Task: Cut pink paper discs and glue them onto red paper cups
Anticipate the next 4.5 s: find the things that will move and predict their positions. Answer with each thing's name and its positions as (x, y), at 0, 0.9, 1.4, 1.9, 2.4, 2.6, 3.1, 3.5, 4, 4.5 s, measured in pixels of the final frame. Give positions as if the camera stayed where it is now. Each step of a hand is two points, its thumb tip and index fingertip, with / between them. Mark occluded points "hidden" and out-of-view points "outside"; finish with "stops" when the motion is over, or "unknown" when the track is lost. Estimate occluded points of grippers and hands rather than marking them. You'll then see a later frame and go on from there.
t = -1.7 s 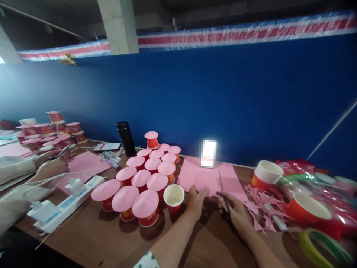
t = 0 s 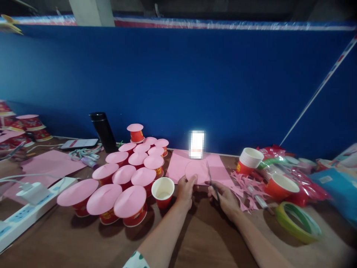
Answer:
black-handled scissors: (213, 184) (212, 184) (212, 184) (212, 184) (214, 184) (215, 182) (224, 177) (226, 177) (219, 177) (216, 179)
right hand: (208, 187)/(205, 183) (209, 186)/(205, 182) (208, 187)/(205, 183) (208, 187)/(205, 183) (209, 184)/(207, 181) (210, 185)/(213, 180) (219, 179)/(225, 180) (222, 178)/(228, 176) (218, 180)/(220, 177) (216, 184)/(219, 175)

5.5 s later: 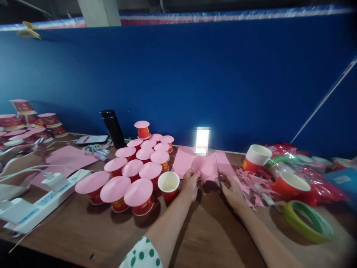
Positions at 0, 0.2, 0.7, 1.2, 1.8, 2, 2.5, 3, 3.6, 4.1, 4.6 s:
pink paper disc: (203, 167) (203, 165) (200, 161) (197, 157) (200, 160) (200, 160) (201, 161) stops
black-handled scissors: (219, 175) (218, 177) (219, 177) (216, 177) (212, 182) stops
right hand: (216, 179)/(217, 173) (214, 182)/(216, 174) (215, 182)/(215, 174) (213, 183)/(213, 176) (210, 187)/(209, 180) stops

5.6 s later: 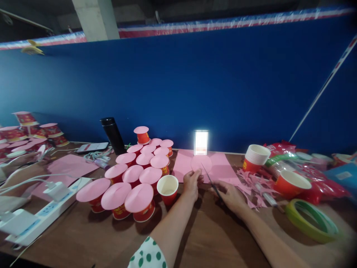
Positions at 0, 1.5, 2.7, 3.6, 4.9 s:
pink paper disc: (202, 165) (199, 163) (199, 165) (214, 174) (210, 184)
black-handled scissors: (213, 185) (211, 185) (229, 179) (233, 178) (233, 178)
left hand: (203, 168)/(199, 172) (198, 166)/(195, 171) (199, 168)/(196, 172) (213, 177)/(209, 179) (219, 180)/(219, 177)
right hand: (210, 188)/(209, 185) (211, 190)/(211, 184) (229, 185)/(228, 185) (220, 180)/(223, 185) (218, 184)/(219, 191)

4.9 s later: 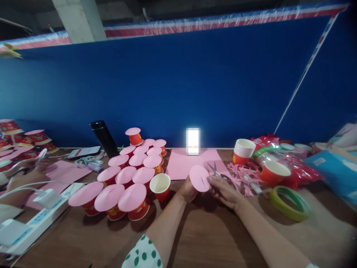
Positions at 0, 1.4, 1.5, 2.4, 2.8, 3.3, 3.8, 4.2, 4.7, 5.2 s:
pink paper disc: (200, 179) (204, 174) (205, 174) (204, 173) (205, 173) (205, 172) (205, 171) (202, 172) (201, 173) (199, 182)
left hand: (207, 175)/(208, 172) (202, 172)/(198, 172) (203, 172)/(198, 173) (206, 174)/(195, 165) (205, 174)/(195, 166) (207, 176)/(197, 166) (207, 176)/(196, 165) (203, 174)/(194, 162) (197, 170)/(191, 164) (197, 181)/(193, 172)
right hand: (207, 179)/(209, 185) (208, 176)/(210, 175) (209, 174)/(210, 176) (213, 169)/(212, 176) (206, 176)/(208, 173) (208, 175)/(209, 172) (207, 176)/(208, 173) (205, 177)/(207, 172) (208, 176)/(210, 171) (206, 185)/(206, 175)

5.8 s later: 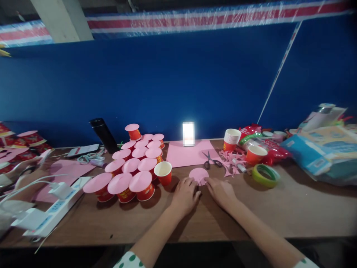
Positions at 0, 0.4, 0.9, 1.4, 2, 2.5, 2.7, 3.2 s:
small glue bottle: (242, 167) (242, 167) (242, 167) hidden hidden hidden hidden (220, 163)
right hand: (208, 183)/(205, 180) (207, 183)/(205, 180) (208, 183)/(206, 181) (226, 171)/(224, 171) (240, 163)/(238, 164) (243, 156)/(242, 156) unknown

